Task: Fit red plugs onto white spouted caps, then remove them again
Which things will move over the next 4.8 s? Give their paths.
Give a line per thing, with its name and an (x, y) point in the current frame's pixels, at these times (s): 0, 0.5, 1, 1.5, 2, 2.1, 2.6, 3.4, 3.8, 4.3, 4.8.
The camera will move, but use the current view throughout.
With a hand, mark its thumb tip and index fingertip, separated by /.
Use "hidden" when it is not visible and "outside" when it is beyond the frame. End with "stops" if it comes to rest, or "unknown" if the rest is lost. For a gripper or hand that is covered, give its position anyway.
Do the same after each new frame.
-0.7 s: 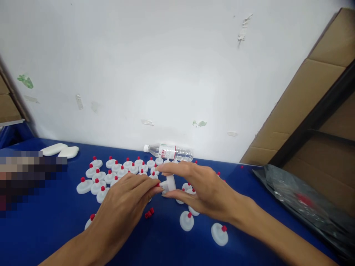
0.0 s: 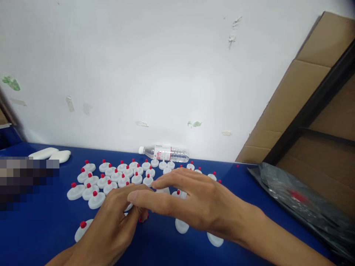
white spouted cap: (163, 191) (180, 172) (174, 185) stops
white spouted cap: (167, 172) (167, 172) (167, 172) (167, 171) (169, 174) (171, 176) (164, 193) (165, 190) (162, 181) (159, 190) (164, 180)
small red plug: hidden (172, 173) hidden hidden hidden hidden hidden hidden hidden hidden (176, 180)
small red plug: hidden hidden hidden hidden hidden hidden hidden hidden (153, 184) (158, 178) (164, 174)
left hand: (146, 196)/(145, 219) (154, 205)/(151, 205) (150, 210)/(149, 213) (151, 200)/(160, 201) (146, 191)/(158, 189) (145, 189)/(157, 186) (149, 191)/(160, 189) (144, 189)/(158, 184) (148, 189)/(154, 183) (140, 184)/(149, 194) (152, 197)/(152, 202)
right hand: (168, 199)/(133, 201) (177, 176)/(171, 175) (169, 179)/(169, 174) (169, 178)/(164, 179) (167, 177)/(164, 177) (167, 181)/(164, 178) (161, 209)/(154, 186) (163, 201)/(155, 183) (161, 192)/(150, 170) (164, 190)/(143, 185) (179, 176)/(167, 177)

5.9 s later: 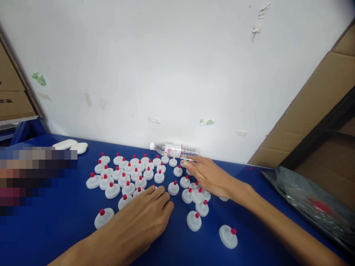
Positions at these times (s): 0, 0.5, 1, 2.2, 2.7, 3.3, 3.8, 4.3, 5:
white spouted cap: hidden (188, 164) hidden (174, 187) (177, 181) (175, 177) (174, 178) (171, 182) (178, 179)
small red plug: hidden hidden hidden (162, 174) (164, 177) (163, 176) (164, 178) (160, 181) (171, 191)
left hand: (162, 213)/(166, 218) (162, 211)/(170, 216) (159, 210)/(167, 218) (165, 174)/(160, 177) (167, 177)/(162, 182) (168, 177)/(168, 180) (169, 178)/(172, 183) (167, 181)/(175, 185) (174, 192)/(176, 200)
right hand: (186, 166)/(181, 165) (188, 163)/(184, 168) (187, 165)/(185, 172) (177, 193)/(171, 187) (182, 187)/(172, 182) (179, 186)/(170, 175) (177, 184)/(171, 176) (176, 187)/(175, 192) (182, 181)/(183, 178)

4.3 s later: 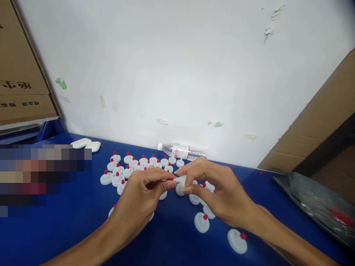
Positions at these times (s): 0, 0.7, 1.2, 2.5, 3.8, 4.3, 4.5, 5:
white spouted cap: (181, 181) (188, 179) (189, 179) hidden hidden hidden hidden hidden
white spouted cap: hidden hidden hidden hidden (219, 216) (224, 215) (225, 215) outside
small red plug: (170, 180) (180, 190) (181, 192) hidden hidden hidden hidden hidden
left hand: (177, 180)/(184, 185) (183, 192)/(185, 200) (180, 191)/(187, 204) (168, 174)/(175, 173) (190, 215)/(191, 211) unknown
right hand: (186, 187)/(186, 191) (193, 181)/(194, 178) (191, 183)/(198, 191) (191, 162)/(187, 169) (205, 223)/(193, 197) unknown

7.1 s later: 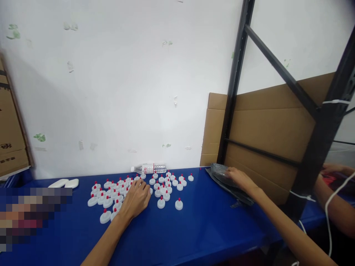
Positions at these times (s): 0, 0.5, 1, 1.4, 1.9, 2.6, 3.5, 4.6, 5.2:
white spouted cap: (143, 176) (143, 176) (143, 176) (143, 176) (143, 176) (143, 176) hidden (158, 183) (160, 178)
small red plug: hidden hidden hidden hidden hidden (220, 169) (168, 170) (163, 180) hidden
left hand: (148, 188)/(148, 191) (148, 188)/(147, 191) (148, 189)/(148, 191) (148, 189)/(147, 192) (150, 190)/(149, 194) (135, 173)/(138, 172) (151, 167)/(151, 167) (163, 185)/(161, 183) (163, 183)/(162, 172)
right hand: (225, 176)/(226, 172) (230, 182)/(231, 178) (229, 180)/(229, 175) (228, 177)/(227, 174) (234, 175)/(230, 175) (219, 170)/(219, 172) (168, 170)/(168, 172) (162, 181)/(162, 181) (164, 184)/(162, 184)

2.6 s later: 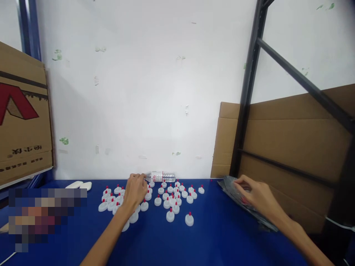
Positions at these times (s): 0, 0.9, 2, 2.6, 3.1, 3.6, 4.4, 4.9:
white spouted cap: (151, 184) hidden (168, 193) (170, 187) (171, 192) (172, 194) (185, 201) (184, 206)
small red plug: (236, 183) (179, 180) (173, 190) hidden hidden hidden hidden (185, 201)
left hand: (146, 181)/(148, 180) (161, 175)/(161, 175) (174, 195)/(171, 193) (174, 193)/(173, 181) (177, 196)/(172, 180) (177, 198)/(171, 187) (164, 182)/(165, 172) (123, 169)/(121, 171)
right hand: (235, 184)/(235, 186) (180, 180)/(180, 182) (173, 191)/(172, 191) (175, 195)/(172, 194) (175, 196)/(171, 196) (176, 196)/(171, 197) (180, 194)/(182, 197) (196, 174)/(194, 177)

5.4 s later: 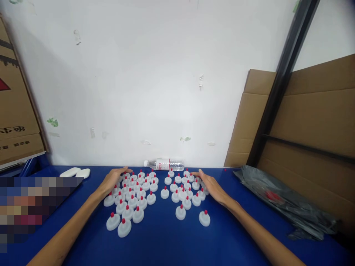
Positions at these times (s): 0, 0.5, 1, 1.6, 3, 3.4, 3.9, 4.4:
white spouted cap: (196, 200) (194, 204) (194, 204) (190, 213) (190, 218) stops
white spouted cap: (180, 213) (180, 213) (180, 213) (177, 221) (176, 225) stops
white spouted cap: (186, 203) (184, 203) (185, 203) (180, 210) (180, 213) stops
white spouted cap: (165, 193) (162, 203) (162, 203) (160, 207) hidden hidden hidden hidden
white spouted cap: (124, 228) (123, 243) (119, 249) stops
white spouted cap: (138, 215) (142, 221) (143, 221) (142, 222) (144, 229) stops
white spouted cap: (128, 213) (130, 225) (130, 225) (130, 227) (131, 236) stops
white spouted cap: (151, 198) (150, 210) (150, 209) (150, 211) (153, 218) stops
white spouted cap: (121, 207) (126, 215) (126, 214) (126, 215) (128, 222) stops
small red plug: (197, 195) (194, 198) (195, 198) (191, 207) (191, 212) stops
left hand: (129, 165)/(131, 172) (144, 171)/(149, 168) (138, 165)/(144, 162) (142, 167)/(149, 165) (130, 165)/(138, 165) (132, 167)/(138, 166) (133, 176)/(119, 171) (132, 178)/(119, 171)
right hand: (201, 171)/(192, 173) (202, 170)/(191, 170) (200, 169)/(189, 168) (192, 170)/(180, 169) (176, 197)/(176, 200) (193, 173)/(194, 175) (198, 172)/(193, 171) (198, 178)/(195, 174)

